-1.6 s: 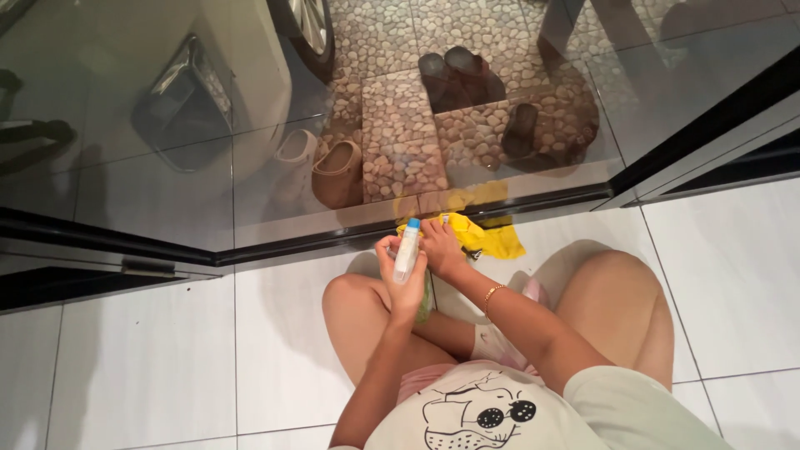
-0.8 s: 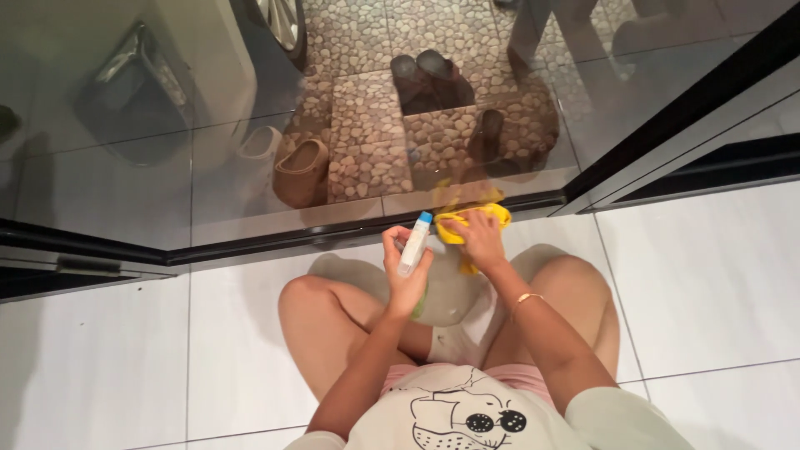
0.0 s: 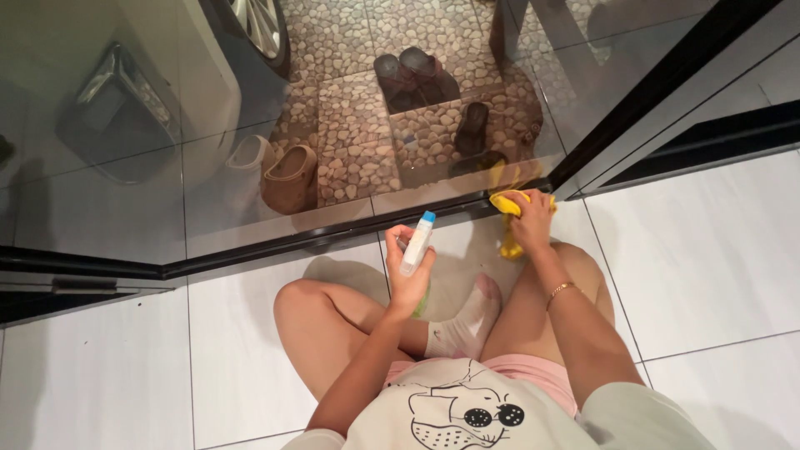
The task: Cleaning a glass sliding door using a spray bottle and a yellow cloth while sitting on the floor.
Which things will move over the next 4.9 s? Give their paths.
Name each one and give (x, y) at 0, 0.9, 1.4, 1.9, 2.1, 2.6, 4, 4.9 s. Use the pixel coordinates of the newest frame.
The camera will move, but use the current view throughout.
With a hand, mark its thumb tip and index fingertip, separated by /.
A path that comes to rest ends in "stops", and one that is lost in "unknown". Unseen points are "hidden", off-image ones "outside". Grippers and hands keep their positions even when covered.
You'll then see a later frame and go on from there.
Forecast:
spray bottle with blue nozzle: (416, 249) (404, 251) (403, 254) (404, 253) (401, 252) (396, 257) (381, 263) (370, 268)
yellow cloth: (516, 210) (535, 117) (507, 174) (492, 197) (486, 189) (457, 122) (456, 232) (437, 243)
left hand: (432, 248)/(413, 234) (419, 249)/(400, 237) (417, 250)/(397, 239) (418, 251)/(398, 239) (414, 250)/(395, 238) (410, 252)/(390, 242) (396, 259)/(374, 250) (387, 261)/(363, 253)
right hand: (514, 217)/(502, 197) (464, 136)/(492, 115) (454, 182)/(460, 181) (463, 207)/(455, 200) (480, 189)/(476, 175) (426, 133)/(452, 101) (440, 241)/(416, 238) (391, 266)/(373, 252)

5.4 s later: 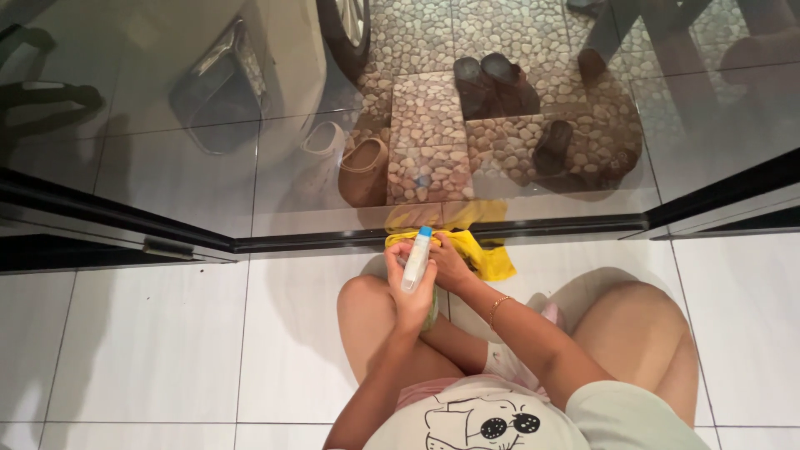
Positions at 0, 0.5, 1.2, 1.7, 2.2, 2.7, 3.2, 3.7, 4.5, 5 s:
spray bottle with blue nozzle: (416, 264) (445, 257) (485, 254) (497, 261) (507, 252) (503, 252) (484, 261) (508, 263) (499, 269) (502, 272)
yellow cloth: (468, 250) (485, 243) (557, 240) (599, 246) (626, 183) (622, 167) (608, 186) (752, 94) (683, 153) (694, 144)
left hand: (432, 261)/(411, 248) (461, 258)/(439, 240) (503, 254)/(485, 237) (514, 263)/(497, 246) (523, 254)/(506, 235) (519, 253)/(502, 232) (500, 262)/(482, 245) (527, 265)/(509, 245) (517, 270)/(500, 252) (520, 273)/(503, 256)
right hand: (415, 267)/(400, 251) (459, 261)/(448, 248) (546, 252)/(521, 236) (592, 256)/(575, 232) (634, 197)/(661, 163) (565, 169)/(588, 160) (586, 189)/(593, 169) (715, 81)/outside (674, 150)/(750, 116) unknown

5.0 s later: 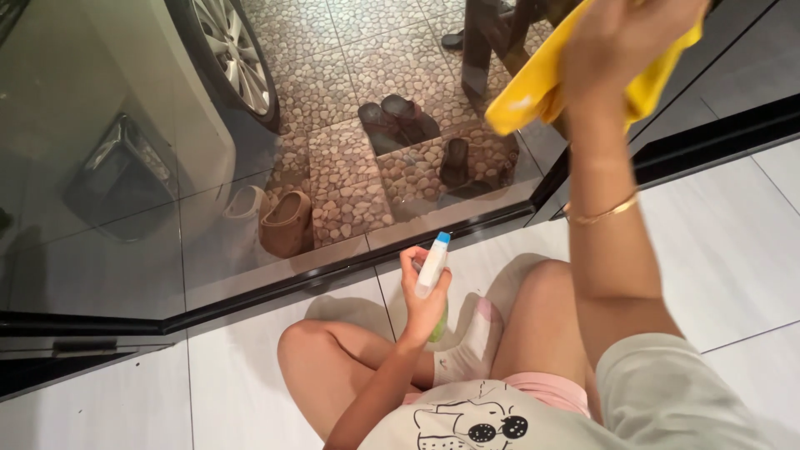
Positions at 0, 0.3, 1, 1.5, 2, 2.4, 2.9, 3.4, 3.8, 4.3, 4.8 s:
spray bottle with blue nozzle: (431, 270) (427, 271) (409, 271) (387, 279) (385, 274) (383, 275) (381, 279) (376, 282) (385, 276) (408, 264) (440, 251)
yellow cloth: (532, 127) (531, 121) (490, 127) (414, 164) (422, 214) (434, 232) (442, 240) (425, 260) (440, 256) (473, 246) (510, 238)
left hand: (446, 267)/(428, 255) (443, 268)/(425, 256) (423, 268)/(403, 256) (401, 275)/(382, 267) (398, 270)/(379, 262) (396, 271)/(376, 263) (395, 275)/(375, 267) (391, 276)/(368, 269) (400, 273)/(378, 263) (422, 261)/(402, 251) (453, 251)/(436, 238)

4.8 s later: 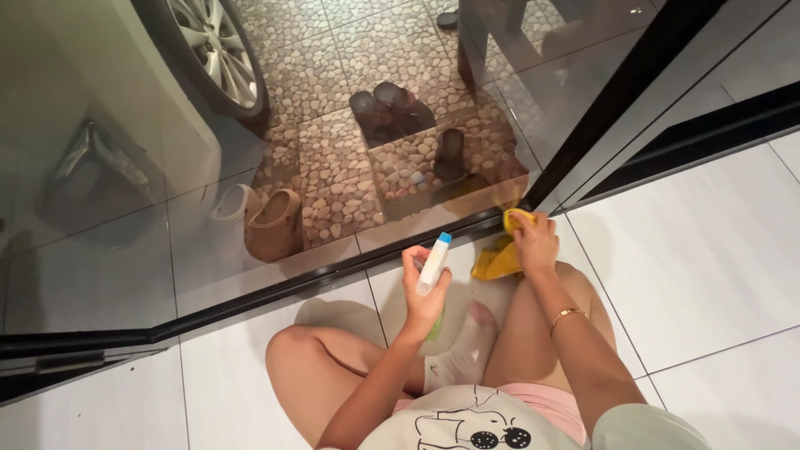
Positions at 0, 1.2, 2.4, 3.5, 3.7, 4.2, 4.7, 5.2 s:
spray bottle with blue nozzle: (432, 269) (389, 278) (370, 282) (375, 278) (378, 277) (385, 275) (390, 272) (401, 273)
yellow cloth: (506, 247) (442, 274) (448, 280) (442, 280) (441, 280) (447, 274) (454, 270) (469, 268)
left hand: (447, 268)/(428, 255) (403, 274)/(382, 264) (384, 276)/(362, 270) (390, 274)/(369, 266) (393, 274)/(372, 266) (398, 273)/(378, 264) (404, 272)/(384, 260) (416, 271)/(397, 259)
right hand: (516, 231)/(512, 214) (437, 253)/(438, 232) (376, 280)/(376, 266) (412, 263)/(401, 248) (425, 259)/(416, 242) (445, 248)/(439, 233) (459, 243)/(452, 229) (479, 238)/(475, 223)

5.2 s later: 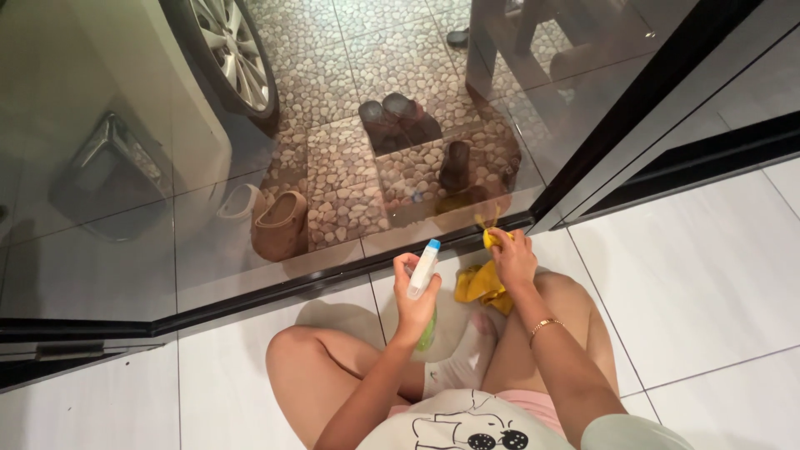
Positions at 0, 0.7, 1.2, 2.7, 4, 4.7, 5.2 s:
spray bottle with blue nozzle: (422, 274) (420, 278) (417, 272) (419, 262) (455, 249) stops
yellow cloth: (484, 275) (502, 249) (540, 151) (564, 186) (550, 180) (558, 188) (626, 127)
left hand: (437, 273)/(419, 260) (433, 276)/(416, 263) (430, 272)/(413, 260) (435, 263)/(416, 250) (469, 251)/(454, 236) stops
right hand: (494, 246)/(491, 231) (533, 217)/(539, 205) (547, 157)/(585, 129) (597, 171)/(628, 148) (548, 170)/(564, 165) (577, 186)/(592, 163) (624, 105)/(699, 105)

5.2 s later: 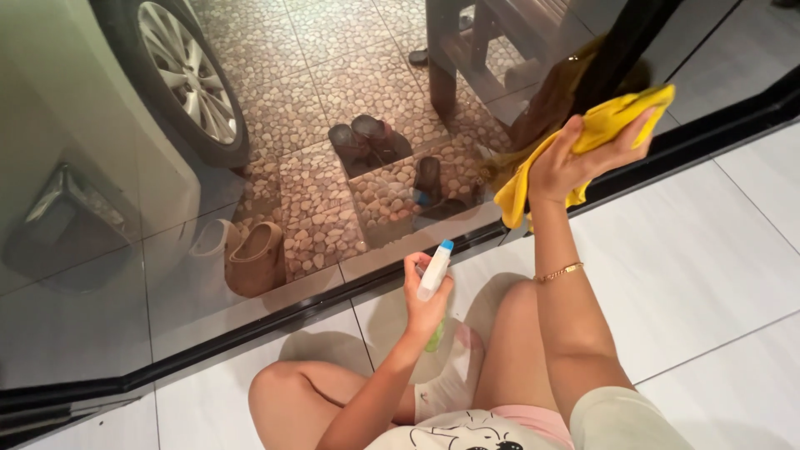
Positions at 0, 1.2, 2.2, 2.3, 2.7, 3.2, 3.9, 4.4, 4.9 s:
spray bottle with blue nozzle: (434, 275) (437, 276) (425, 282) (423, 285) (414, 285) (412, 288) (399, 295) (388, 297) (376, 300)
yellow cloth: (585, 140) (529, 219) (486, 245) (508, 222) (507, 170) (502, 215) (496, 250) (469, 220) (438, 205)
left hand: (447, 276)/(431, 262) (450, 276)/(433, 262) (441, 281)/(423, 270) (437, 281)/(419, 270) (428, 283)/(409, 272) (424, 285)/(406, 274) (413, 292)/(394, 281) (403, 294)/(381, 285) (390, 295)/(369, 286)
right hand: (580, 118)/(653, 115) (523, 209)/(568, 206) (506, 222)/(524, 211) (519, 205)/(550, 190) (493, 156)/(542, 132) (464, 218)/(482, 207) (483, 242)/(508, 224) (463, 205)/(495, 180) (388, 208)/(386, 190)

